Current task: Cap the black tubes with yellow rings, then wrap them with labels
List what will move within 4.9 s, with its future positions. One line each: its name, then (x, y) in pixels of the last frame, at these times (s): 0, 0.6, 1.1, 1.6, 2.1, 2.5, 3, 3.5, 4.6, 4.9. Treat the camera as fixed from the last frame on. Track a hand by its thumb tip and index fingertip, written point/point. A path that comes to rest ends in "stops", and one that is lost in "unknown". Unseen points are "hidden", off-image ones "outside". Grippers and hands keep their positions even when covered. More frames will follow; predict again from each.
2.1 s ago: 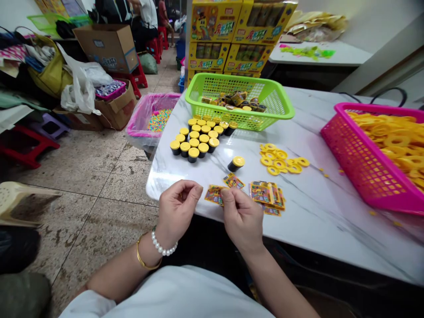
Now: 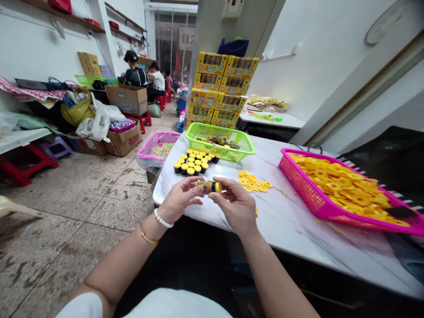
black tube with yellow cap: (212, 187) (227, 152) (225, 158) (226, 161) (225, 162) (227, 164) (226, 167) hidden hidden hidden
colorful printed label sleeve: (205, 187) (223, 150) (223, 158) (224, 160) (223, 162) (226, 164) (225, 166) hidden hidden hidden
left hand: (205, 187)/(203, 181) (233, 151)/(229, 149) (230, 163)/(227, 158) (230, 159)/(224, 159) (229, 162)/(225, 159) (228, 157)/(224, 167) (227, 156)/(227, 170) (177, 140)/(177, 144) (202, 190)/(199, 176) (212, 199)/(207, 198)
right hand: (209, 193)/(213, 180) (234, 158)/(233, 150) (227, 165)/(229, 161) (229, 164)/(229, 163) (227, 164)/(228, 162) (232, 166)/(233, 165) (230, 166)/(229, 161) (224, 186)/(219, 184) (223, 193)/(222, 196) (221, 187)/(217, 185)

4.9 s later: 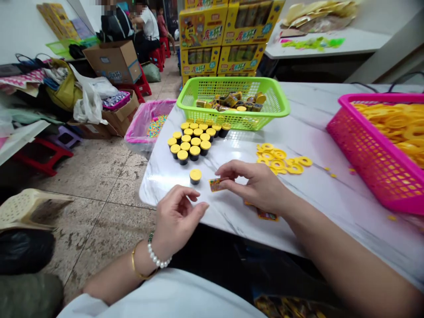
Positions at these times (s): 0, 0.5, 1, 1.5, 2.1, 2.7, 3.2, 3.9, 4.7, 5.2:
black tube with yellow cap: (195, 178) (195, 178) (195, 178) (195, 178) (195, 178) (194, 170) (199, 169) (187, 175) (187, 184) (184, 190)
colorful printed label sleeve: (217, 185) (202, 195) (172, 198) (167, 200) (162, 198) (177, 178) (184, 175) (180, 176) (182, 183) (180, 189)
left hand: (205, 203)/(198, 200) (199, 198)/(196, 199) (161, 199)/(161, 199) (154, 203)/(160, 205) (161, 200)/(159, 201) (176, 183)/(171, 185) (183, 175)/(181, 177) (185, 174)/(188, 169) (180, 174)/(187, 181) (177, 171)/(184, 191)
right hand: (222, 181)/(216, 177) (210, 191)/(206, 176) (171, 190)/(184, 203) (172, 197)/(179, 207) (192, 182)/(187, 177) (198, 165)/(193, 161) (193, 173)/(200, 163) (195, 180)/(189, 169) (191, 186)/(193, 181) (187, 194)/(184, 186)

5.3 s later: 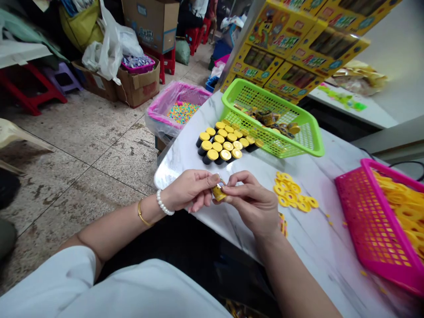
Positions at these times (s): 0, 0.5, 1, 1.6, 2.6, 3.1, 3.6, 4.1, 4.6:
black tube with yellow cap: (218, 192) (227, 176) hidden hidden hidden hidden hidden hidden hidden
colorful printed label sleeve: (217, 190) (226, 174) hidden hidden hidden hidden hidden hidden hidden
colorful printed label sleeve: hidden hidden hidden hidden (226, 193) (218, 191) (212, 190) (200, 178) (190, 163)
left hand: (226, 175)/(215, 193) (225, 181)/(219, 175) (225, 182)/(219, 177) (245, 197)/(225, 193) (228, 187)/(216, 191) (214, 192)/(211, 197) (207, 188)/(205, 185) (201, 174)/(194, 176) (187, 161)/(186, 163)
right hand: (223, 197)/(225, 190) (235, 183)/(237, 178) (309, 126)/(314, 115) (264, 207)/(262, 207) (234, 186)/(228, 181) (225, 181)/(215, 197) (219, 187)/(211, 200) (212, 172)/(209, 182) (205, 161)/(203, 163)

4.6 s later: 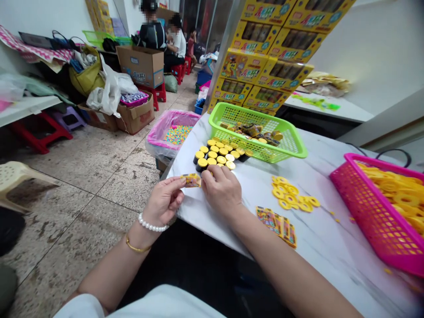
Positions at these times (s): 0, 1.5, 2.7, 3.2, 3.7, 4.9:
black tube with yellow cap: hidden (217, 180) (228, 172) (229, 169) (227, 174) (211, 169)
colorful printed label sleeve: (191, 180) (200, 179) (209, 168) (211, 168) (212, 173) (207, 167)
left hand: (187, 180)/(187, 181) (195, 175)/(197, 177) (210, 164)/(203, 169) (209, 162)/(202, 166) (208, 169)/(197, 162) (217, 173)/(207, 175)
right hand: (204, 177)/(203, 179) (216, 181)/(217, 177) (235, 168)/(226, 168) (230, 172)/(229, 165) (227, 178)/(226, 170) (212, 179)/(215, 174)

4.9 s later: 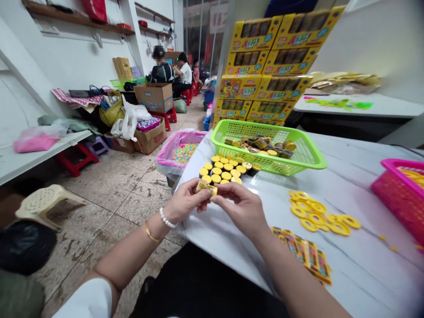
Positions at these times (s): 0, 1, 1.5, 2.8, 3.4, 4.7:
black tube with yellow cap: (209, 189) (211, 204) (206, 207) hidden hidden hidden
colorful printed label sleeve: (205, 187) (209, 201) (205, 204) hidden hidden hidden
black tube with yellow cap: hidden hidden hidden hidden (231, 187) (240, 191)
colorful printed label sleeve: hidden hidden hidden (242, 217) (218, 205) (204, 199)
left hand: (212, 193)/(207, 195) (207, 184)/(209, 206) (205, 186)/(207, 210) (229, 205)/(227, 215) (206, 194)/(202, 194) (205, 198)/(200, 202)
right hand: (211, 199)/(214, 194) (214, 204)/(212, 199) (210, 208)/(211, 211) (253, 217)/(248, 219) (218, 198)/(223, 215) (237, 191)/(243, 184)

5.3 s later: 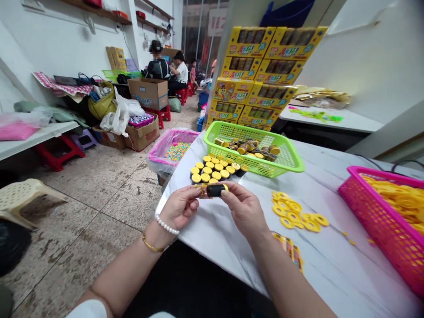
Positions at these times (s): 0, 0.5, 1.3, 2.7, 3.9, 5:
black tube with yellow cap: (217, 190) (217, 191) (222, 189) (209, 199) (206, 206) (203, 202)
colorful printed label sleeve: (201, 190) (202, 191) (210, 187) (206, 198) (205, 204) (204, 200)
left hand: (203, 190)/(201, 190) (203, 188)/(204, 189) (200, 185)/(195, 184) (217, 201)/(211, 194) (207, 189)/(205, 205) (206, 191)/(204, 211)
right hand: (221, 189)/(218, 185) (217, 193)/(222, 189) (220, 194)/(225, 186) (212, 198)/(215, 200) (211, 208)/(210, 201) (207, 210)/(206, 209)

